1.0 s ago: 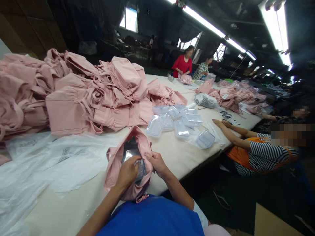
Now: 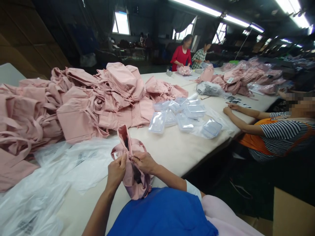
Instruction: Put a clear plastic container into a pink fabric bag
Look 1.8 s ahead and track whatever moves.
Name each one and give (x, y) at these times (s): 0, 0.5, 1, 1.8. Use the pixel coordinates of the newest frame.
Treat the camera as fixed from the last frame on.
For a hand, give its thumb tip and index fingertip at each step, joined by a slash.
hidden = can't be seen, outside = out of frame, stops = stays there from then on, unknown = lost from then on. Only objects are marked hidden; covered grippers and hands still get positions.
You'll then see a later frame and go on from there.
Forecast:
left hand: (127, 154)/(123, 166) (130, 153)/(127, 163) (131, 189)/(130, 173) (122, 198)/(121, 196)
right hand: (132, 159)/(133, 163) (132, 159)/(133, 161) (144, 159)/(141, 148) (143, 188)/(141, 186)

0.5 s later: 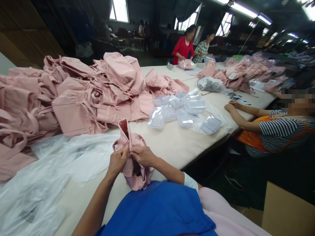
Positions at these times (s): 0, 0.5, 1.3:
left hand: (129, 147)/(126, 157) (130, 181)/(129, 167) (121, 190)/(120, 188)
right hand: (131, 153)/(132, 155) (143, 153)/(140, 142) (142, 181)/(140, 179)

